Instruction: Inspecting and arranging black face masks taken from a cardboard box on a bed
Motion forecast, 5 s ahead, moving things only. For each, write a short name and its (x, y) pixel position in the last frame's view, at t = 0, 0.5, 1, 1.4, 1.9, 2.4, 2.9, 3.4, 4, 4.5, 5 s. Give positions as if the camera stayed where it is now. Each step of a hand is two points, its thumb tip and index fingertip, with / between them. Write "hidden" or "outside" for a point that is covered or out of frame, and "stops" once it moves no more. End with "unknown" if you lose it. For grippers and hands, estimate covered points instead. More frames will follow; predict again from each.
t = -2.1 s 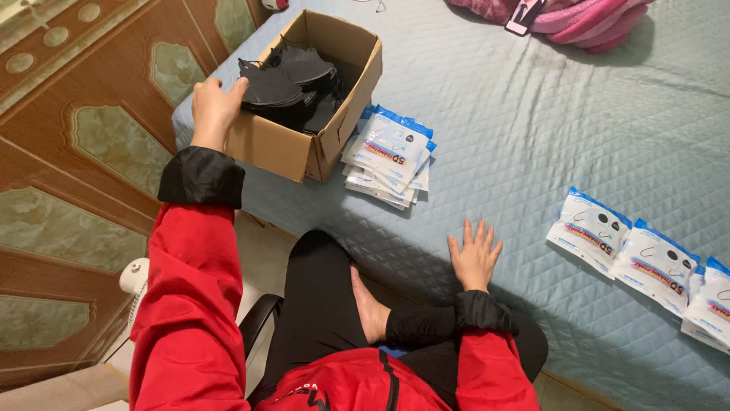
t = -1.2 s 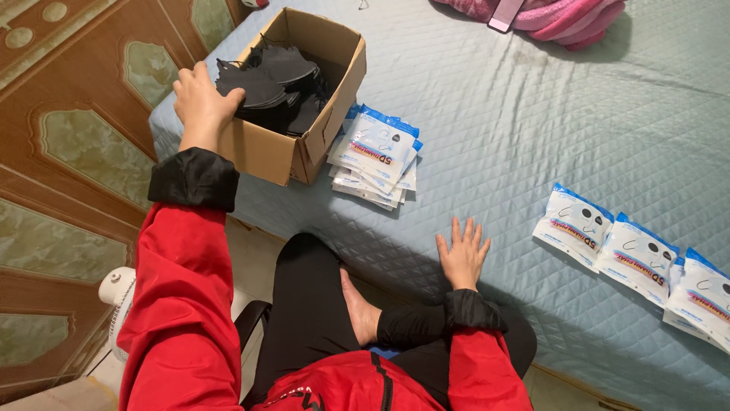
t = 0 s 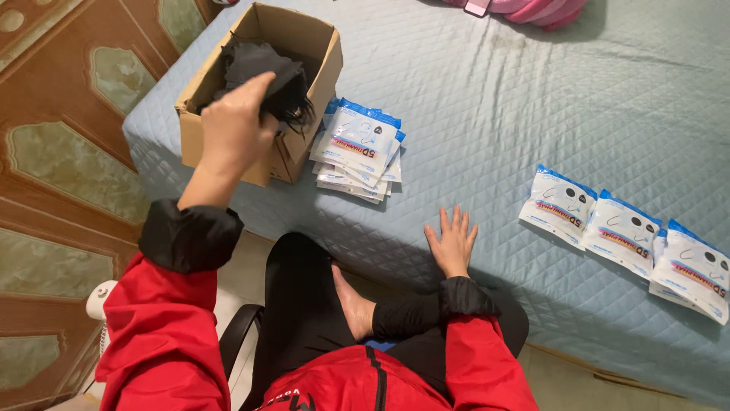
stack of black face masks: (277, 94) (433, 224) (465, 249) (467, 236) (467, 237) (473, 239) (496, 238) (488, 237) (478, 236) (476, 236) (492, 238)
black face mask: hidden hidden hidden hidden hidden (471, 231) (435, 215) (437, 218) (437, 212) (437, 212) hidden
left hand: (263, 118)/(270, 73) (410, 234)/(434, 217) (441, 265)/(466, 253) (442, 239)/(445, 215) (445, 237)/(438, 217) (446, 230)/(447, 225) (412, 214)/(415, 206) (413, 217)/(416, 208) (437, 223)/(437, 207) (451, 233)/(449, 220) (433, 214)/(437, 206)
right hand: (427, 226)/(443, 208) (462, 240)/(416, 253) (490, 247)/(471, 235) (498, 239)/(472, 232) (483, 242)/(468, 234) (495, 241)/(476, 234) (519, 245)/(503, 238) (511, 245)/(495, 238) (491, 245)/(486, 239) (481, 246)/(480, 236) (495, 244)/(494, 235)

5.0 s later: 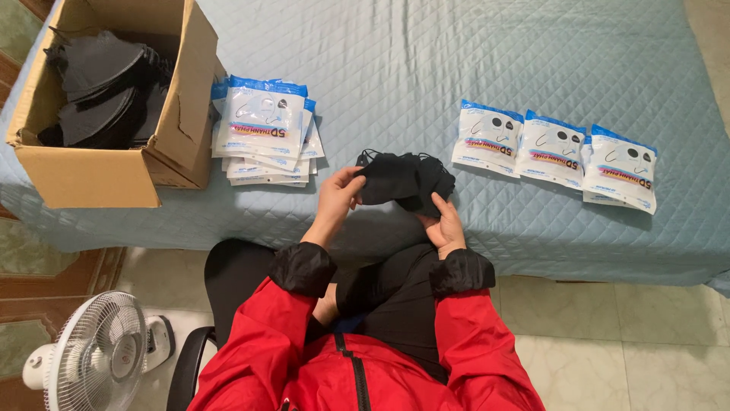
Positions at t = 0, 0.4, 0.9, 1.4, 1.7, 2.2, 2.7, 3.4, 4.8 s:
stack of black face masks: (430, 186) (429, 179) (428, 181) (420, 186) (410, 192) (415, 194) (433, 182) (428, 186) (413, 192)
black face mask: (388, 179) (368, 180) (368, 181) (365, 178) (365, 178) (365, 178) hidden hidden hidden
black face mask: hidden hidden hidden hidden hidden (396, 196) (371, 158) (369, 182) (366, 179)
left hand: (362, 180)/(365, 170) (345, 187)/(345, 176) (346, 188)/(346, 178) (344, 186)/(344, 173) (367, 188)/(365, 176) (369, 199)/(370, 194) (344, 168)/(344, 160) (345, 186)/(346, 176) (345, 184)/(344, 174)
right hand: (433, 192)/(432, 183) (444, 191)/(446, 181) (440, 193)/(444, 184) (426, 198)/(432, 185) (418, 204)/(422, 190) (416, 203)/(421, 189) (438, 193)/(443, 185) (441, 194)/(436, 189) (424, 202)/(423, 190)

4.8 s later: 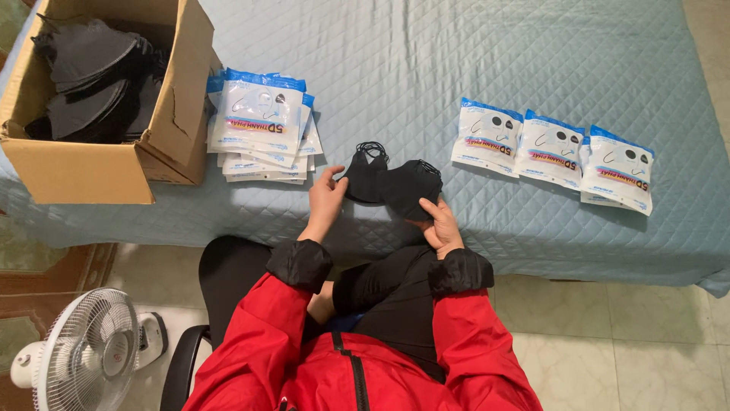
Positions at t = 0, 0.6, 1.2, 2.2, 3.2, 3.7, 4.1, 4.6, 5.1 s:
stack of black face masks: (412, 190) (407, 192) (426, 185) (428, 182) (410, 189) (405, 193) (426, 186) stops
black face mask: hidden hidden (393, 186) (368, 180) (364, 176) (364, 176) hidden hidden hidden
black face mask: hidden hidden hidden hidden hidden hidden (386, 181) (365, 175) (365, 178)
left hand: (343, 180)/(342, 170) (379, 189)/(373, 172) (367, 186)/(368, 181) (345, 182)/(345, 172) (349, 186)/(350, 171) (375, 192)/(369, 183) (357, 178)/(357, 172) (341, 180)/(342, 172) (341, 183)/(341, 171)
right hand: (422, 200)/(422, 188) (417, 200)/(417, 189) (432, 194)/(432, 186) (437, 193)/(439, 186) (419, 201)/(420, 189) (412, 201)/(414, 191) (427, 193)/(427, 185) (435, 191)/(435, 185) (436, 192)/(434, 186)

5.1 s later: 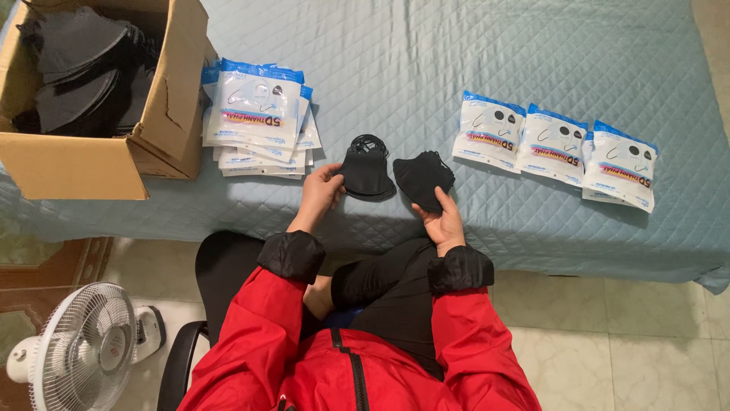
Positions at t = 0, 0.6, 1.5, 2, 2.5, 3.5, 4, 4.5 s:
stack of black face masks: (422, 179) (419, 180) (411, 183) (408, 187) (416, 187) (428, 178) (425, 179) (410, 185)
black face mask: hidden hidden hidden hidden (400, 189) (369, 172) (369, 173) (365, 168)
left hand: (341, 177)/(341, 165) (341, 178)/(342, 167) (341, 179)/(342, 169) (375, 186)/(371, 168) (370, 187)/(370, 183) (340, 177)/(342, 167) (340, 178)/(342, 167) (350, 178)/(353, 165)
right hand: (437, 187)/(435, 181) (439, 187)/(434, 182) (424, 193)/(423, 185) (417, 196)/(417, 186) (424, 190)/(424, 182) (440, 187)/(441, 179) (441, 186)/(441, 179) (422, 193)/(422, 185)

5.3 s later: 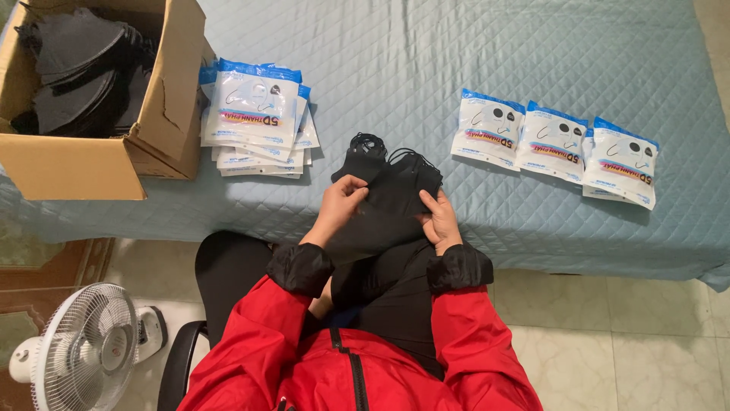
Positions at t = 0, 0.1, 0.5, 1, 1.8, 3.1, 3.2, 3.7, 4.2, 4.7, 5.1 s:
stack of black face masks: (414, 185) (422, 184) (429, 176) (426, 176) (418, 178) (388, 185) (390, 184) (405, 187) (396, 189) (394, 188) (405, 184)
black face mask: (394, 191) (389, 187) (367, 161) (367, 172) (374, 166) (374, 166) (374, 166) (374, 166) (374, 166) (374, 166) hidden
left hand: (366, 191)/(365, 188) (362, 190)/(362, 185) (340, 167)/(339, 161) (337, 175)/(339, 164) (343, 178)/(342, 166) (359, 196)/(364, 171) (362, 195)/(365, 171) (358, 183)/(355, 161) (369, 193)/(360, 170) (369, 195)/(364, 183) (355, 178)/(354, 174)
right hand: (422, 189)/(423, 182) (425, 188)/(427, 181) (439, 184)/(440, 180) (438, 185)/(438, 179) (433, 186)/(428, 179) (404, 190)/(398, 186) (407, 188)/(402, 186) (422, 191)/(414, 189) (408, 196)/(405, 192) (406, 195)/(403, 194) (411, 192)/(408, 188)

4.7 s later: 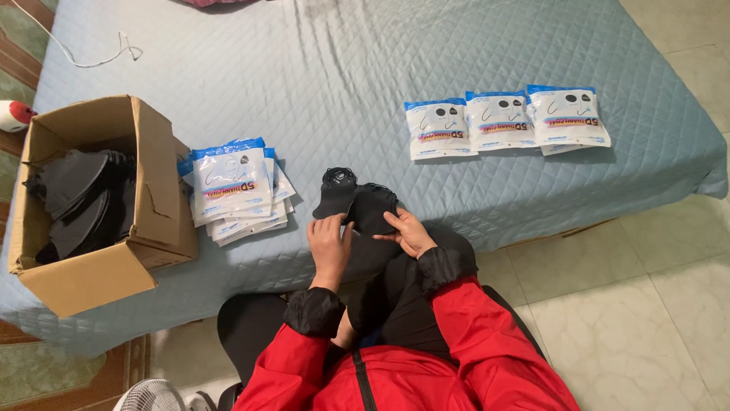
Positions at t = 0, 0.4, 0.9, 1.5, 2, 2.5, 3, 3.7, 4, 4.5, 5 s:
stack of black face masks: (372, 209) (382, 202) (391, 193) (386, 198) (373, 206) (371, 212) (393, 194) stops
black face mask: hidden (355, 202) (340, 203) (336, 201) (336, 201) (336, 201) hidden hidden hidden hidden hidden
black face mask: hidden hidden hidden hidden hidden (364, 214) (342, 192) (344, 206) (326, 180) (341, 204) (342, 207)
left hand: (352, 223)/(344, 214) (334, 212)/(332, 209) (321, 215)/(317, 204) (323, 214)/(319, 204) (330, 213)/(327, 201) (347, 216)/(339, 208) (320, 203)/(320, 195) (322, 214)/(318, 204) (306, 193)/(302, 180) (320, 212)/(316, 201) (321, 211)/(310, 198)
right hand: (384, 212)/(382, 212) (389, 207)/(386, 204) (405, 200)/(404, 197) (399, 205)/(398, 199) (385, 212)/(384, 207) (379, 218)/(380, 210) (403, 200)/(403, 195) stops

